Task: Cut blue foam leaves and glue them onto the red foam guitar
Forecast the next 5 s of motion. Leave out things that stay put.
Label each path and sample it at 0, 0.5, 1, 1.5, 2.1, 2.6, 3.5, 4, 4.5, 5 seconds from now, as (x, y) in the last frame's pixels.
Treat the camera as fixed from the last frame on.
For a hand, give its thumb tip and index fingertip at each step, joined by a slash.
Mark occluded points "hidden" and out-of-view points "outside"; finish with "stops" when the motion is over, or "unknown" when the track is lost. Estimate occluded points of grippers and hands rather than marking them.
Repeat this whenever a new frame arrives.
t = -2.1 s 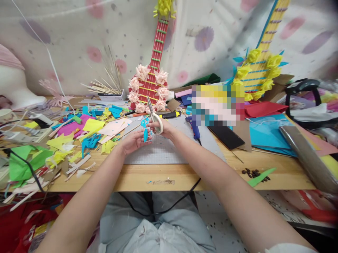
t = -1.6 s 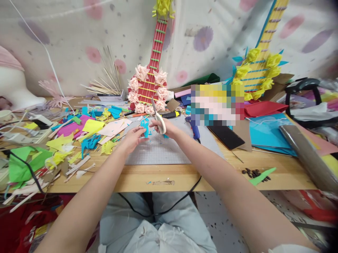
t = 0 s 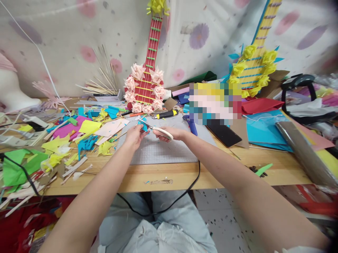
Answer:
white-handled scissors: (156, 130) (158, 130) (159, 131) (151, 119) (144, 121) (144, 123) (142, 125) (149, 121) (168, 107) (168, 111)
small blue foam leaf piece: (145, 127) (144, 129) (144, 130) (144, 133) (139, 137) (137, 137) (134, 136) (136, 135) (155, 129) hidden
left hand: (144, 125)/(144, 126) (143, 126)/(144, 127) (144, 127)/(143, 129) (144, 131)/(144, 131) (141, 135)/(141, 136) (139, 135)/(138, 136) (135, 135)/(134, 135) (139, 132)/(137, 134) (156, 128)/(155, 127) (144, 123)/(143, 122)
right hand: (151, 132)/(158, 137) (153, 135)/(161, 136) (155, 137)/(161, 138) (141, 128)/(148, 125) (141, 131)/(144, 127) (139, 130)/(142, 126) (140, 132)/(141, 128) (142, 128)/(148, 124) (159, 114)/(167, 114) (160, 117)/(165, 117)

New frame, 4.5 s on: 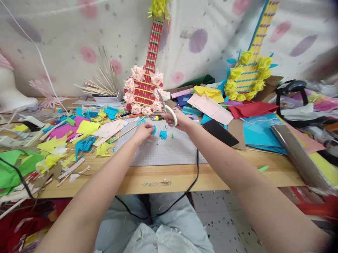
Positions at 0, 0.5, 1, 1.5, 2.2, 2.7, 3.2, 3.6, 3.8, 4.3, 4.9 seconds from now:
white-handled scissors: (167, 109) (168, 113) (148, 119) (159, 116) (158, 121) (154, 123) (152, 127) (155, 132) (155, 131) (156, 132) (158, 131)
left hand: (156, 129)/(154, 129) (143, 124)/(142, 123) (149, 130)/(145, 130) (143, 127)/(138, 125) (142, 125)/(142, 124) (141, 127)/(138, 127) (139, 125)/(137, 127) (143, 126)/(140, 128) stops
right hand: (159, 115)/(167, 116) (160, 119)/(165, 119) (140, 123)/(143, 125) (153, 120)/(156, 122) (152, 122)/(152, 126) (143, 129)/(150, 127) (146, 132)/(151, 134) (152, 133)/(154, 142) (153, 132)/(153, 142) (152, 132)/(154, 141) (156, 136)/(159, 139)

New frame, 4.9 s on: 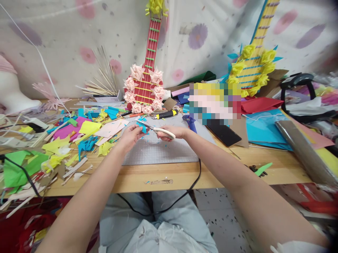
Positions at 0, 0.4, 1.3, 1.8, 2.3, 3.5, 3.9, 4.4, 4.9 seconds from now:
white-handled scissors: (158, 130) (157, 130) (145, 119) (147, 131) (149, 132) (154, 118) (150, 117) (149, 119) (153, 127)
small blue foam leaf piece: (144, 129) (141, 130) (138, 136) (135, 126) (137, 126) (141, 134) (144, 139) (145, 138) (138, 128)
left hand: (144, 128)/(142, 128) (142, 129)/(139, 130) (139, 135)/(136, 136) (134, 126)/(132, 128) (136, 126)/(135, 128) (143, 134)/(139, 135) (145, 139)/(144, 139) (147, 136)/(144, 137) (138, 126)/(137, 128)
right hand: (156, 135)/(159, 138) (155, 137)/(161, 136) (139, 129)/(144, 124) (142, 130)/(145, 139) (145, 131)/(148, 141) (146, 127)/(152, 127) (140, 127)/(147, 124) (142, 128)/(148, 122) (147, 128)/(151, 133)

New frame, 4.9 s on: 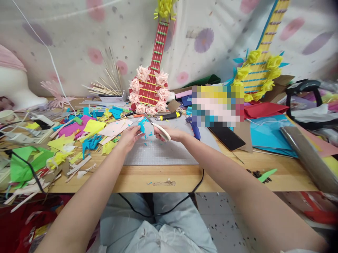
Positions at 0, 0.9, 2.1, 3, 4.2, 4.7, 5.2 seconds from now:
white-handled scissors: (157, 128) (157, 132) (158, 132) (156, 120) (159, 121) (177, 115) (177, 118)
small blue foam leaf piece: (142, 128) (145, 128) (145, 130) (148, 136) (143, 139) (165, 135) (167, 134)
left hand: (143, 126)/(141, 128) (144, 126)/(144, 127) (143, 128)/(144, 128) (148, 133)/(146, 135) (145, 136)/(143, 138) (163, 135)/(161, 137) (145, 122)/(143, 120)
right hand: (151, 128)/(155, 134) (151, 132)/(156, 140) (154, 136)/(160, 138) (147, 131)/(153, 127) (152, 126)/(157, 123) (170, 122)/(173, 120) (170, 124)/(172, 122)

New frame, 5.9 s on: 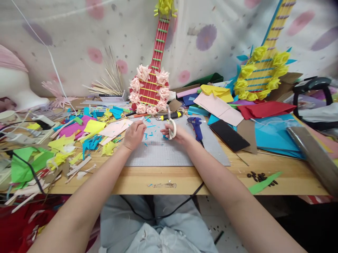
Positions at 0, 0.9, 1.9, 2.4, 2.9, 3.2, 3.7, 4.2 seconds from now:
white-handled scissors: (171, 123) (158, 128) (159, 133) (160, 134) (161, 134) (162, 135) (160, 121) (157, 121)
small blue foam leaf piece: (145, 126) (147, 130) (147, 129) (147, 132) (147, 133) (147, 134) (149, 135) (147, 137)
left hand: (145, 128)/(146, 129) (147, 129)/(146, 130) (146, 128)/(146, 129) (146, 129)/(146, 130) (147, 130)/(147, 131) (147, 131)/(147, 131) (151, 134)/(150, 134) (150, 135)/(147, 136)
right hand: (162, 124)/(165, 127) (148, 128)/(155, 131) (154, 140)/(162, 139) (156, 139)/(166, 139) (157, 142)/(166, 140) (159, 141)/(166, 142) (151, 131)/(156, 129) (149, 133)/(154, 128)

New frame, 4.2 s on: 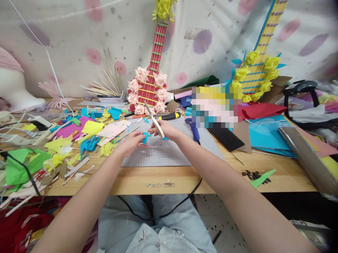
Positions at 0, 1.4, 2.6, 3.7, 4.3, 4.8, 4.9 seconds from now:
white-handled scissors: (155, 122) (154, 118) (157, 132) hidden (156, 119) (149, 121) (149, 121)
small blue foam leaf piece: (145, 138) (147, 139) (146, 129) (145, 132) (148, 134) (144, 136) (144, 136)
left hand: (148, 135)/(146, 136) (146, 134)/(150, 136) (145, 128)/(143, 129) (145, 130)/(144, 131) (148, 134)/(145, 134) (144, 134)/(142, 135) (144, 135)/(142, 135)
right hand: (147, 133)/(152, 129) (146, 127)/(151, 124) (151, 138)/(157, 141) unknown

